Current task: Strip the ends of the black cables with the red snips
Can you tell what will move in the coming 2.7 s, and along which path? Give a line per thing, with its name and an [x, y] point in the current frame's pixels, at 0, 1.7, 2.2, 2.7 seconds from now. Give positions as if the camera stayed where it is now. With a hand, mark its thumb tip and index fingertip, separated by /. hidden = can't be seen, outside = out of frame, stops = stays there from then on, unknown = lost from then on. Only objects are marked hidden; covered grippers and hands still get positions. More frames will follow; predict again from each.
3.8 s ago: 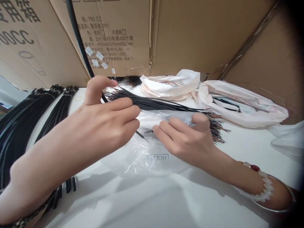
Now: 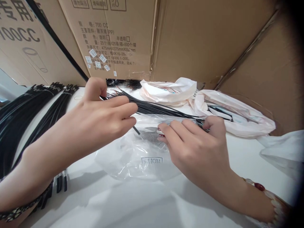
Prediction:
black cable: [64, 51] [41, 23] hidden hidden
red snips: [159, 131] [156, 189] [140, 170] [144, 178]
left hand: [117, 113]/[122, 124] [112, 143]/[109, 153] unknown
right hand: [169, 129]/[166, 130] [151, 194]/[144, 173] [153, 159]/[155, 173] [157, 175]/[157, 188]

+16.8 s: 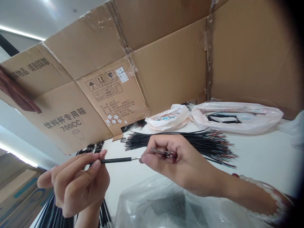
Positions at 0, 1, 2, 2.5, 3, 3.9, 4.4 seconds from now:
black cable: [108, 161] [123, 170] [125, 169] [115, 167] [124, 180] [146, 129] [134, 122]
red snips: [164, 153] [164, 171] [151, 209] [151, 145] [145, 151] [164, 135] [156, 155]
left hand: [104, 152]/[93, 168] [117, 168]/[124, 167] [111, 172]/[120, 166] [114, 165]/[121, 161] [139, 204]/[149, 199] [130, 171]/[140, 163] [145, 171]/[161, 177]
right hand: [137, 173]/[155, 165] [141, 177]/[144, 174] [152, 179]/[153, 189] [149, 146]/[149, 153] [131, 161]/[129, 182] [139, 142]/[148, 153] [132, 176]/[149, 178]

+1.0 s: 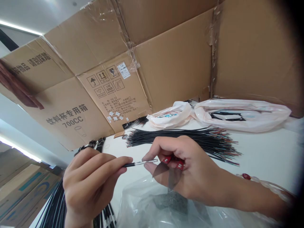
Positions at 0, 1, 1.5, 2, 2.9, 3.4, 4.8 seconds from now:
black cable: [128, 165] [129, 164] [119, 162] [129, 175] [152, 124] [139, 117] [124, 136]
red snips: [170, 167] [158, 204] [157, 140] [150, 147] [170, 131] [161, 151] [158, 177]
left hand: [121, 163]/[129, 162] [115, 167]/[124, 161] [119, 160]/[125, 157] [145, 199]/[154, 194] [135, 166]/[145, 158] [150, 166]/[167, 172] [127, 144]/[128, 150]
right hand: [146, 172]/[149, 169] [158, 174]/[159, 184] [156, 141]/[154, 149] [136, 156]/[134, 177] [144, 137]/[153, 149] [137, 171]/[155, 173] [158, 173]/[164, 176]

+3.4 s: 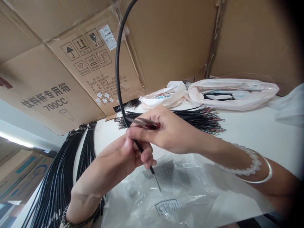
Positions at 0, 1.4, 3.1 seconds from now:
black cable: [118, 82] [106, 112] [119, 135]
red snips: [146, 124] [145, 153] [151, 172]
left hand: [133, 140]/[151, 145] [110, 120]/[112, 127] [118, 150]/[123, 165]
right hand: [117, 145]/[138, 146] [146, 148]/[151, 151] [151, 181]/[159, 179]

